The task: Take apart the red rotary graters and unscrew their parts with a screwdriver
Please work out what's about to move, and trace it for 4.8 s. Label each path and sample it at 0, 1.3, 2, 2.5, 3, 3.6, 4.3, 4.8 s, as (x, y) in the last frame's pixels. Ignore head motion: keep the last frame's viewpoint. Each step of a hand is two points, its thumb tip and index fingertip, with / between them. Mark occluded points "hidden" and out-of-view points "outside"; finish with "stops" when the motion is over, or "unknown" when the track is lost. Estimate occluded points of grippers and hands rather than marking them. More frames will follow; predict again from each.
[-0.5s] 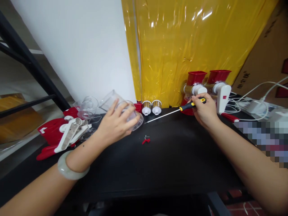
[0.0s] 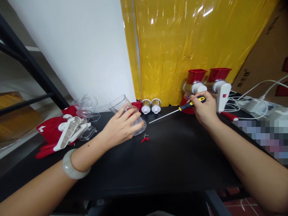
left hand: (131, 132)/(142, 122) (135, 131)/(141, 120) (135, 133)/(139, 119) (131, 131)/(139, 119) (134, 133)/(140, 120) (134, 132)/(139, 118) stops

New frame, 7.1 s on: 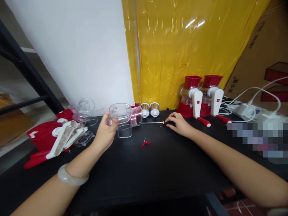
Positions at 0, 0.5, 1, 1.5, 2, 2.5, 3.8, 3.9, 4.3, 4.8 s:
clear plastic grater housing: (125, 118) (127, 118) (128, 119) (124, 121) (128, 126) (125, 125) (128, 129) stops
black and yellow screwdriver: (162, 122) (162, 122) (162, 122) (163, 123) (171, 114) (174, 115) (169, 119) stops
left hand: (118, 118)/(117, 111) (123, 120)/(118, 111) (127, 123)/(119, 112) (129, 127)/(123, 108) (131, 131)/(132, 115) (130, 130)/(129, 117) (133, 136)/(134, 122) (133, 136)/(134, 122) (134, 137)/(136, 123) (133, 136)/(136, 120)
right hand: (167, 125)/(166, 123) (160, 127)/(160, 128) (150, 135)/(150, 135) (169, 127)/(167, 123) (178, 117)/(177, 113) (182, 114)/(181, 111) (184, 103)/(180, 110) (184, 104)/(181, 110) (183, 107)/(183, 105) (185, 103)/(180, 112)

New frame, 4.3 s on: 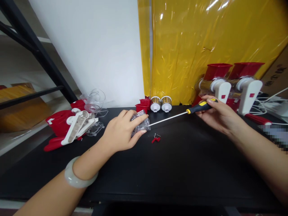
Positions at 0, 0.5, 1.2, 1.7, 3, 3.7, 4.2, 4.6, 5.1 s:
left hand: (144, 131)/(146, 116) (143, 130)/(147, 113) (144, 127)/(141, 113) (145, 124)/(142, 108) (141, 130)/(142, 108) (139, 127)/(135, 107) stops
right hand: (205, 100)/(205, 98) (209, 95)/(200, 106) (209, 101)/(210, 99) (210, 104)/(211, 98) (227, 91)/(213, 100) (208, 98)/(209, 99) (213, 98)/(211, 97) (218, 92)/(207, 101) (227, 91)/(210, 100)

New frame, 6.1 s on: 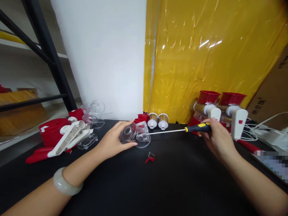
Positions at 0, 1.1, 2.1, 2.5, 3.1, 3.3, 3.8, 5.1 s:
left hand: (135, 142)/(134, 122) (135, 142)/(134, 122) (135, 142)/(134, 122) (134, 142)/(134, 121) (134, 143)/(126, 126) (134, 142)/(127, 133) (135, 143)/(136, 137) (138, 140)/(136, 136)
right hand: (211, 118)/(203, 123) (207, 125)/(206, 121) (205, 126)/(204, 120) (204, 121)/(201, 124) (205, 125)/(204, 121) (211, 121)/(205, 122) (203, 122)/(200, 125) (225, 119)/(207, 125)

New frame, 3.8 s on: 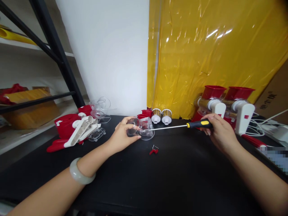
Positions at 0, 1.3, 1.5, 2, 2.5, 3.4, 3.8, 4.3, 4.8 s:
right hand: (206, 116)/(203, 119) (228, 113)/(210, 119) (210, 115)/(207, 117) (207, 117)/(207, 117) (208, 115)/(204, 120) (235, 114)/(207, 118) (210, 122)/(208, 115) (212, 123)/(211, 116) (208, 122)/(213, 112)

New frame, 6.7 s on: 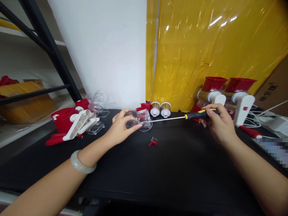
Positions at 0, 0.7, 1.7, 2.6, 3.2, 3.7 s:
right hand: (205, 109)/(205, 109) (203, 118)/(205, 107) (203, 116)/(206, 110) unknown

